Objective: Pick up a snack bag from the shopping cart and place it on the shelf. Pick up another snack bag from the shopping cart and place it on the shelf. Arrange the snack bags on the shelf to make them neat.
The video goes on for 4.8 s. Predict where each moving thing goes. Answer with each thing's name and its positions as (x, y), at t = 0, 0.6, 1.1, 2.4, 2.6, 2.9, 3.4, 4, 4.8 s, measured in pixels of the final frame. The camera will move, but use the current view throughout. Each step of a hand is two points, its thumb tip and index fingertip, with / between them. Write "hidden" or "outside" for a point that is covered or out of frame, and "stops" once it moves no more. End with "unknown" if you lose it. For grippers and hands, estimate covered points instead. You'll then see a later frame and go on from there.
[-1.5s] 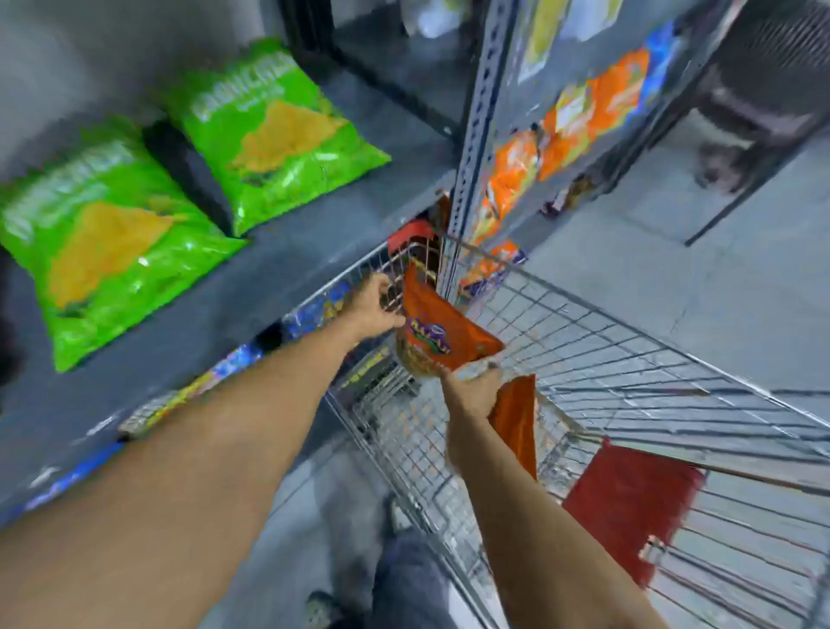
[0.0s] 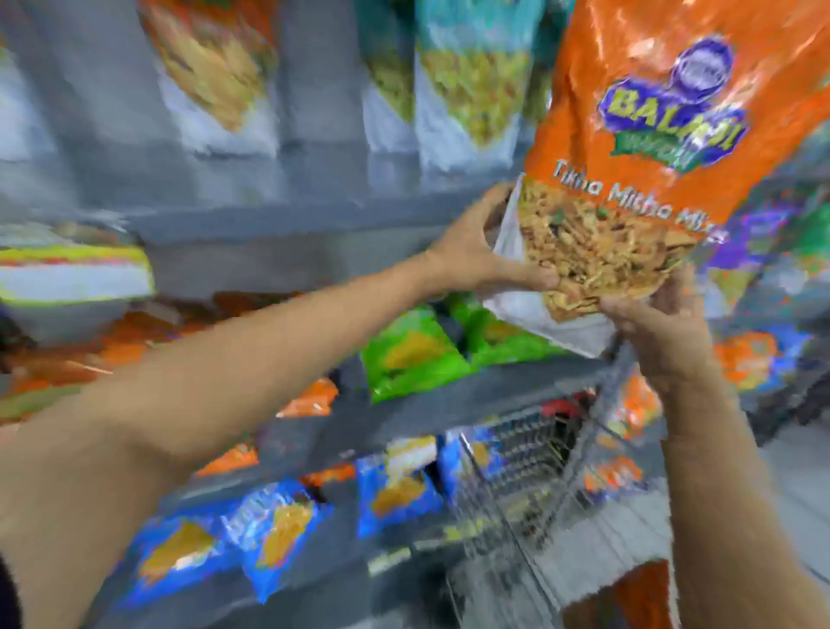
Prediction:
orange Balaji Tikha Mitha Mix snack bag: (655, 153) outside outside stops
orange Balaji Tikha Mitha Mix snack bag: hidden hidden hidden (628, 616) (618, 622) (620, 574) (665, 345) outside outside
left hand: (544, 287)/(529, 211) (196, 106)/(156, 33) (184, 83)/(110, 28) (580, 601)/(589, 587) (572, 619)/(595, 604) (579, 610)/(589, 578) (575, 424)/(579, 372) outside outside
right hand: (592, 304)/(623, 256) (257, 112)/(261, 56) (356, 135)/(374, 130) unknown

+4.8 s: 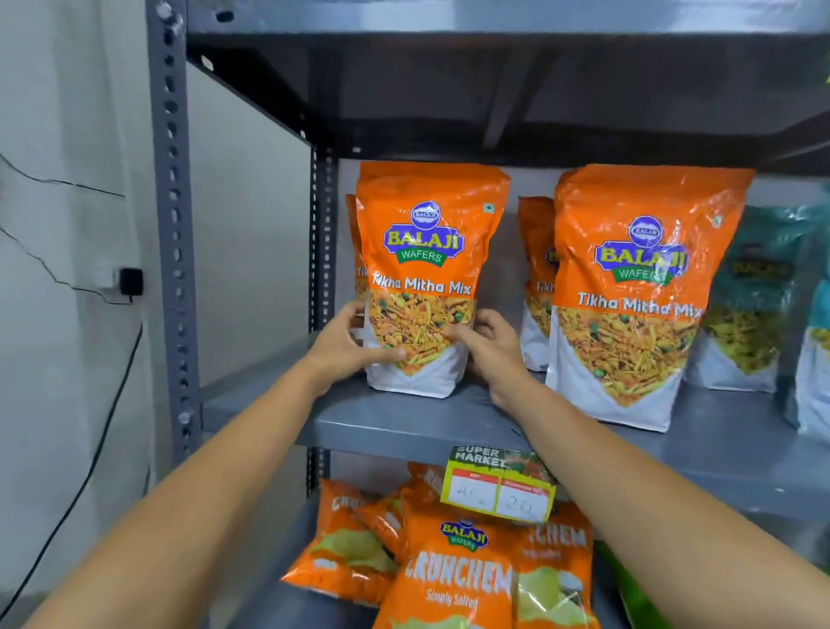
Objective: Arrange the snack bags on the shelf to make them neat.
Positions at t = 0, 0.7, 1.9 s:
orange Balaji Tikha Mitha Mix snack bag: (635, 293) (635, 293) (597, 290)
orange Balaji Tikha Mitha Mix snack bag: (423, 276) (399, 272) (399, 272)
left hand: (405, 355)/(380, 314) (431, 351)/(391, 374) (600, 366)/(528, 341)
right hand: (442, 330)/(455, 324) (531, 398)/(562, 420) (618, 355)/(633, 342)

